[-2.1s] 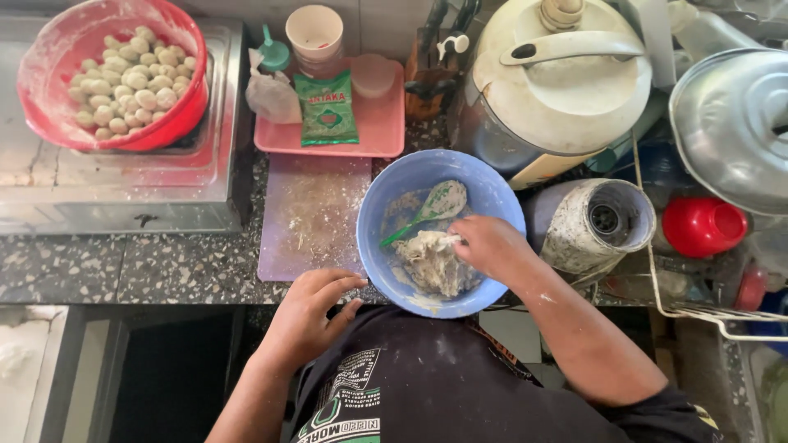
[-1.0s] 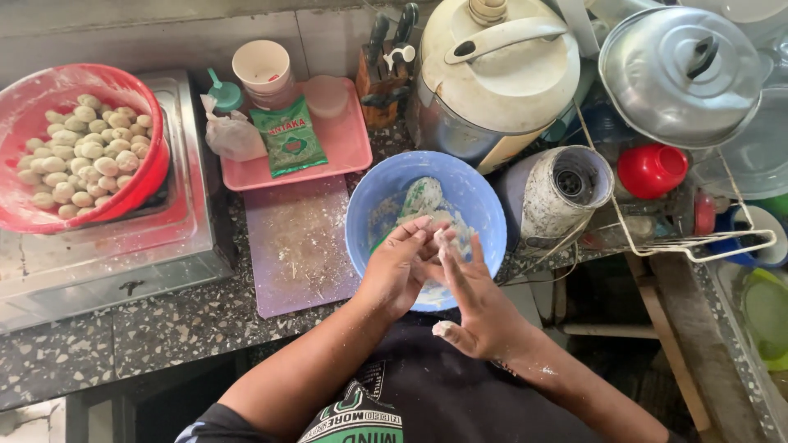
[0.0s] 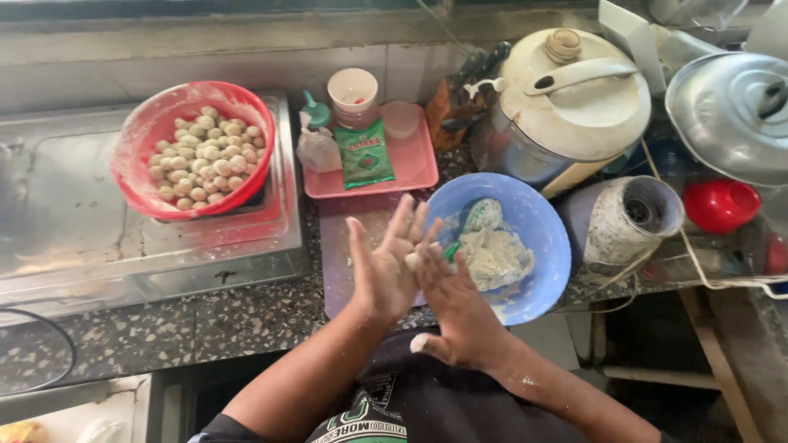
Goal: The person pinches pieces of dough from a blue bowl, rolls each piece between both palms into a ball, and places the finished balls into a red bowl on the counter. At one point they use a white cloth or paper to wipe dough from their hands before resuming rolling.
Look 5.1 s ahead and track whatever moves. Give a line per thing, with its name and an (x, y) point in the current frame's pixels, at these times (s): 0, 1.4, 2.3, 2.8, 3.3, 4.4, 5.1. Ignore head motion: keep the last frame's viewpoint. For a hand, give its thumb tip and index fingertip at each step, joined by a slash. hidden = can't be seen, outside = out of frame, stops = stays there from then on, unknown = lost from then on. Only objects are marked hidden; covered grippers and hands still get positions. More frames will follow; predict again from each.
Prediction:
large lump of dough: (495, 258) (495, 258) (495, 258) (495, 258) (476, 254) (505, 253) (505, 253)
left hand: (349, 221)/(416, 199) (347, 276)/(369, 267) (168, 97)/(189, 67) (326, 293)/(314, 278) (376, 322)/(365, 299) (523, 282)/(510, 258) (478, 221)/(517, 191)
right hand: (407, 345)/(416, 253) (344, 368)/(347, 287) (457, 333)/(462, 281) (499, 280)/(492, 269) (508, 276)/(491, 252) (567, 287)/(560, 237) (547, 341)/(530, 259)

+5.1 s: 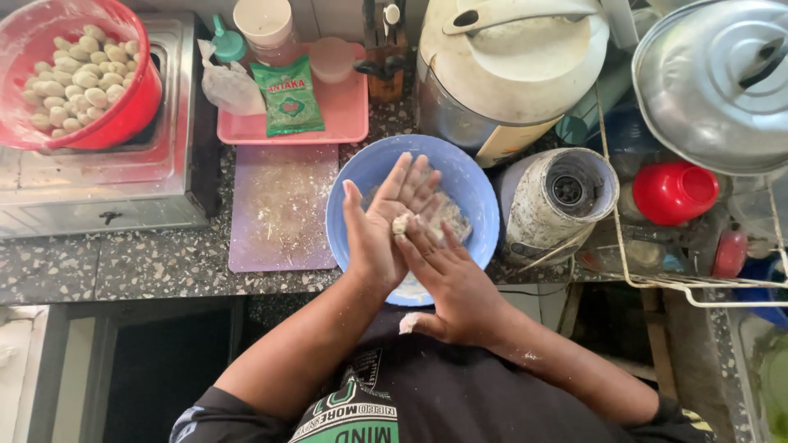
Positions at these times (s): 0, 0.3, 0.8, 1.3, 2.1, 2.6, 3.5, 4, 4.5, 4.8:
small dough ball: (401, 224) (405, 225) (411, 226) (405, 225) (396, 222) hidden hidden (3, 18) (3, 18) hidden
left hand: (343, 179)/(411, 151) (369, 190)/(437, 173) (344, 183)/(422, 162) (349, 191)/(422, 171) (338, 197)/(408, 177) (318, 209)/(386, 189) outside (208, 215)/(214, 213) (272, 268)/(268, 265) (340, 255)/(348, 252)
right hand: (401, 319)/(408, 229) (412, 320)/(418, 223) (414, 328)/(410, 239) (420, 305)/(429, 226) (396, 314)/(394, 236) (360, 299)/(355, 224) (368, 276)/(371, 236) (380, 280)/(377, 267) (407, 251)/(411, 238) (441, 244)/(432, 229)

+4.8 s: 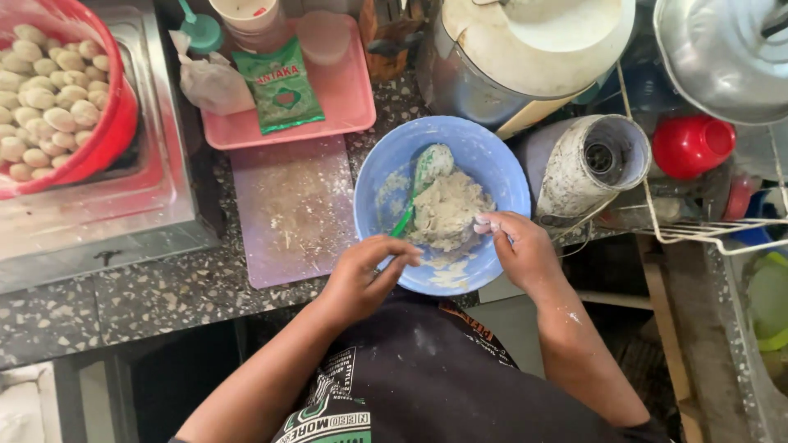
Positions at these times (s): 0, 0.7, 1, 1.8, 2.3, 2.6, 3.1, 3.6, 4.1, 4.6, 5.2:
left hand: (405, 259)/(413, 254) (441, 255)/(444, 245) (444, 249)/(451, 236) (445, 230)/(443, 232) (451, 240)/(442, 237) (443, 225)/(444, 199) (438, 229)/(434, 225) (448, 235)/(435, 231) (447, 231)/(437, 228) (450, 238)/(449, 230) (471, 246)/(459, 240)
right hand: (494, 228)/(482, 214) (484, 245)/(481, 243) (486, 245)/(485, 245) (492, 241)/(490, 239) (493, 238)/(490, 237) (494, 239)/(489, 237) (493, 240)/(489, 239) (483, 245)/(481, 221) (489, 244)/(477, 227) (486, 250)/(481, 237) (503, 255)/(505, 241)

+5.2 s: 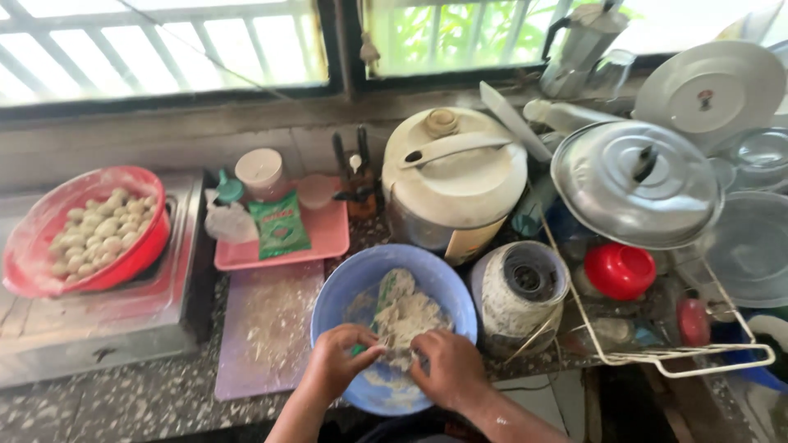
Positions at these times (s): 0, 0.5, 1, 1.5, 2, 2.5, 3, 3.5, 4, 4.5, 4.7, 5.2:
large lump of dough: (410, 324) (410, 324) (410, 324) (410, 324) (410, 324) (410, 324) (410, 324) (410, 324) (410, 324) (373, 323) (366, 328) (357, 331)
left hand: (382, 351)/(373, 345) (377, 345)/(380, 338) (382, 334)/(379, 330) (375, 345)/(372, 336) (360, 350)/(360, 339) (342, 326)/(343, 315) (345, 326)/(347, 314) (343, 327)/(344, 316) (338, 323)/(340, 307) (333, 317)/(340, 304) (330, 317)/(339, 308) (337, 322)/(343, 311)
right hand: (414, 361)/(418, 348) (422, 357)/(425, 342) (415, 339)/(406, 320) (405, 333)/(397, 298) (397, 338)/(390, 313) (391, 334)/(391, 324) (387, 327)/(389, 314) (397, 327)/(389, 316) (392, 332)/(387, 309) (373, 324)/(366, 305) (372, 328)/(366, 305) (374, 325)/(370, 312)

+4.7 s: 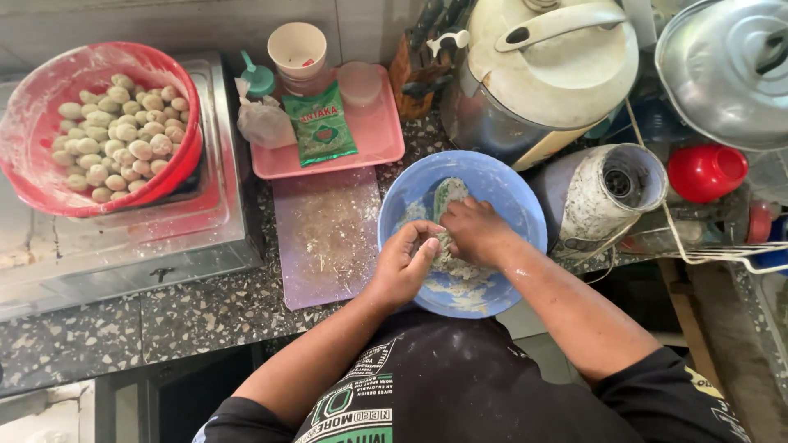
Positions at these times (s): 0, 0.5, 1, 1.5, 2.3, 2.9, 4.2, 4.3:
small dough ball: hidden hidden (482, 240) (509, 239) (475, 241) (471, 228) (449, 227) (438, 239)
large lump of dough: (453, 250) (461, 255) (470, 244) (485, 244) (477, 231) stops
left hand: (435, 243)/(440, 233) (444, 247)/(444, 236) (466, 270)/(460, 233) (484, 270)/(480, 235) (482, 250)/(490, 232) (435, 216)/(481, 212) (402, 193)/(469, 181) (378, 184)/(450, 163)
right hand: (456, 249)/(447, 226) (461, 247)/(457, 234) (487, 249)/(483, 233) (508, 246)/(509, 230) (485, 255)/(507, 188) (466, 273)/(479, 216) (453, 322)/(454, 232) (447, 332)/(444, 241)

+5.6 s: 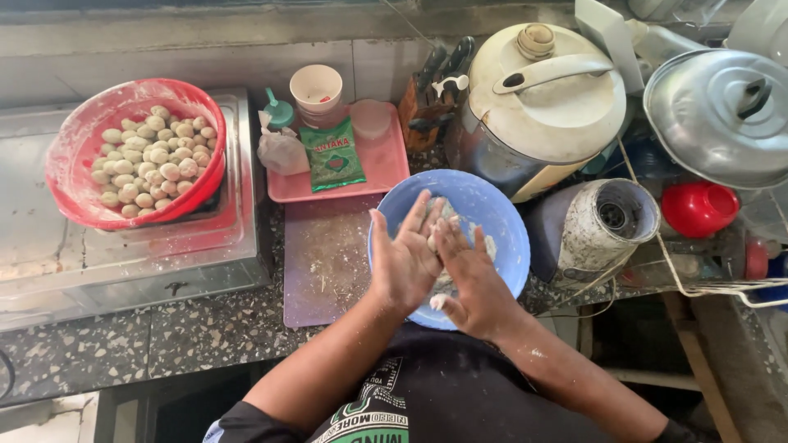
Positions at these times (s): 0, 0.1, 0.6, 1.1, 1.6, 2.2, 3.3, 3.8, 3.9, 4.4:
small dough ball: (432, 242) (431, 242) (424, 241) (417, 240) (425, 255) (434, 270) hidden hidden hidden hidden
small white plastic bag of flour: (282, 151) (282, 151) (282, 151) (282, 151) (282, 151) (282, 151) (281, 152) (301, 130) (332, 137) (466, 236)
left hand: (365, 212)/(428, 191) (369, 213)/(427, 194) (423, 216)/(430, 199) (364, 208)/(430, 184) (360, 206)/(430, 183) (420, 249)/(442, 237) (308, 165)/(297, 164) (322, 178)/(300, 151) (332, 184)/(318, 156) (465, 264)/(472, 232)
right hand: (432, 309)/(437, 234) (422, 334)/(415, 258) (428, 336)/(434, 254) (417, 338)/(415, 253) (418, 329)/(418, 247) (461, 305)/(455, 239) (489, 312)/(483, 294) (489, 309)/(481, 294) (489, 299)/(481, 284) (518, 226)/(469, 222)

